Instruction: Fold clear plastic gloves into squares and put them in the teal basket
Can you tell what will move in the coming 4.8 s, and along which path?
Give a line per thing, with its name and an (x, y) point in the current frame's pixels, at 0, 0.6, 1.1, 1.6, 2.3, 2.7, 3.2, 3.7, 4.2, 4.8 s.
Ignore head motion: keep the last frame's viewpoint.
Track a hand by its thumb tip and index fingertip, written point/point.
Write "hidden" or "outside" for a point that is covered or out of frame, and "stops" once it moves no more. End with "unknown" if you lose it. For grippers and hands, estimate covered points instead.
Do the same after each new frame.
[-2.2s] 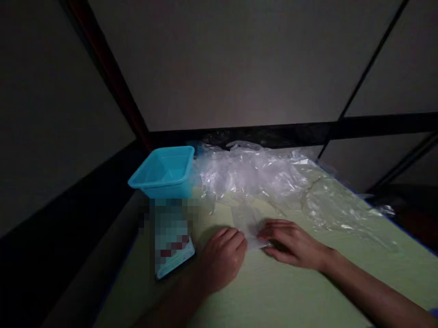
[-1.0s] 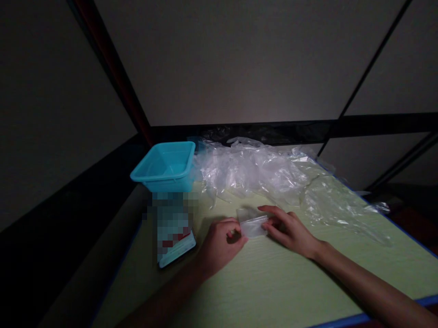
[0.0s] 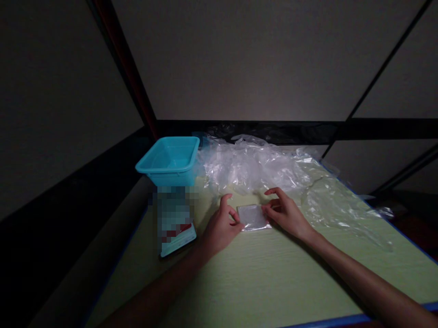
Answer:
folded clear plastic glove: (253, 217) (246, 219) (248, 225) (249, 231) (249, 226) (249, 223) (251, 221) (251, 219) (254, 221) (254, 222)
left hand: (240, 226)/(233, 198) (240, 226)/(237, 201) (233, 222)/(236, 208) (261, 248)/(249, 216) (266, 255)/(249, 216) (263, 257)/(248, 218) (255, 248)/(247, 215) (244, 233)/(242, 203) (264, 257)/(252, 215) (263, 258)/(253, 216)
right hand: (263, 206)/(265, 198) (246, 244)/(241, 212) unknown

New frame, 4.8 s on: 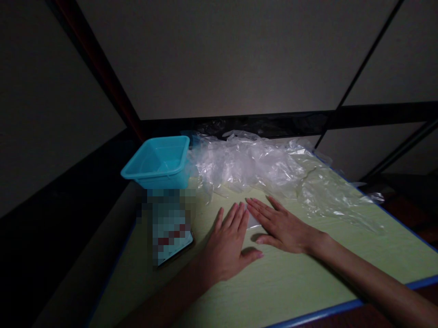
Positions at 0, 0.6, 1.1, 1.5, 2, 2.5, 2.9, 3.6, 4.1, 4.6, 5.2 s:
right hand: (256, 246)/(245, 207) (256, 222)/(244, 207) (255, 223)/(244, 208) (256, 223)/(245, 207) (258, 221)/(249, 197) (265, 224)/(266, 227) (261, 225)/(264, 230) (262, 214)/(262, 218) (255, 218)/(255, 211) (254, 219)/(253, 214) (252, 225)/(250, 215)

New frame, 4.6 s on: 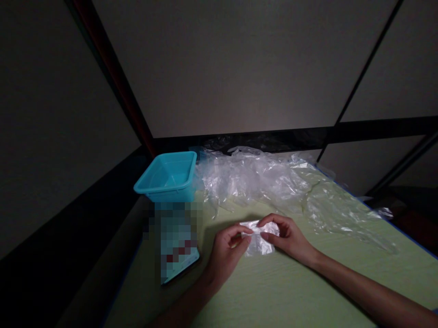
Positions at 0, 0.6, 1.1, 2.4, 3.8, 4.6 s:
folded clear plastic glove: (258, 238) (258, 237) (258, 236) (260, 232) stops
left hand: (253, 238)/(253, 237) (251, 242)/(253, 228) (253, 246)/(255, 224) (255, 240)/(254, 224) (251, 240)/(247, 219) (252, 243)/(253, 226)
right hand: (260, 235)/(259, 229) (259, 242)/(256, 230) (259, 242)/(257, 232) (262, 234)/(259, 213) (263, 237)/(258, 215) (264, 236)/(259, 225)

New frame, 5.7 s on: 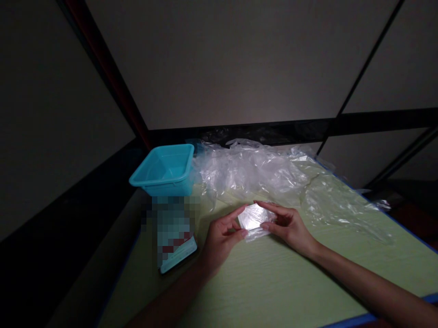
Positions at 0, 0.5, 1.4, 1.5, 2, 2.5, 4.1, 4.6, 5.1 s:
folded clear plastic glove: (256, 220) (256, 220) (256, 221) (256, 220) (263, 222) (265, 223) hidden hidden (174, 175)
left hand: (250, 231)/(245, 206) (250, 232)/(245, 206) (250, 232)/(244, 204) (251, 233)/(243, 200) (237, 230)/(244, 206) (184, 200)/(185, 178) (188, 210)/(190, 188) stops
right hand: (261, 227)/(258, 203) (262, 227)/(257, 201) (261, 228)/(257, 210) (261, 228)/(258, 212) (265, 227)/(262, 215) (265, 222)/(262, 216) unknown

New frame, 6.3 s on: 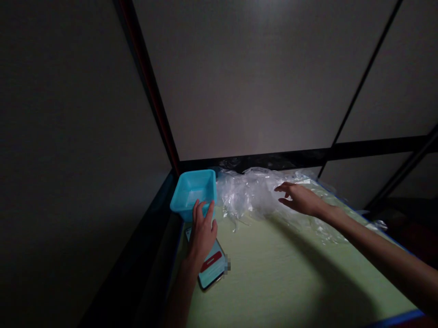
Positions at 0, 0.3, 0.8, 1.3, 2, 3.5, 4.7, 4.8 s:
clear plastic glove: (339, 226) (339, 226) (339, 226) (324, 233) (310, 270) (286, 277) (288, 274) (288, 273)
left hand: (211, 218)/(215, 202) (210, 218)/(215, 201) (237, 231)/(246, 221) (270, 260)/(282, 249) (278, 248)/(269, 238) (255, 244)/(261, 232) outside/(327, 311) outside/(328, 314)
right hand: (280, 199)/(274, 192) (272, 206)/(264, 194) (274, 213)/(264, 202) (312, 270)/(298, 248) (278, 221)/(280, 225) (284, 222)/(280, 216) (265, 268)/(250, 243) unknown

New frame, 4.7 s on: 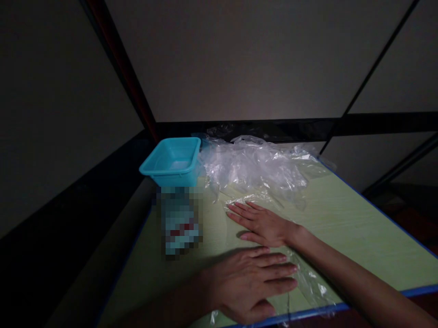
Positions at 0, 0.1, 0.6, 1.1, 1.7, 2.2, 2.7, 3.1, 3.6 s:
clear plastic glove: (264, 248) (264, 248) (268, 252) (266, 255) (265, 252) (267, 251) (264, 254) (262, 259) (261, 255)
left hand: (279, 316)/(299, 287) (279, 316)/(300, 290) (242, 290)/(252, 256) (209, 289)/(225, 269) (202, 299)/(221, 289) (204, 290)/(220, 287) (205, 302)/(224, 286) (209, 306)/(226, 294) (208, 309)/(222, 297)

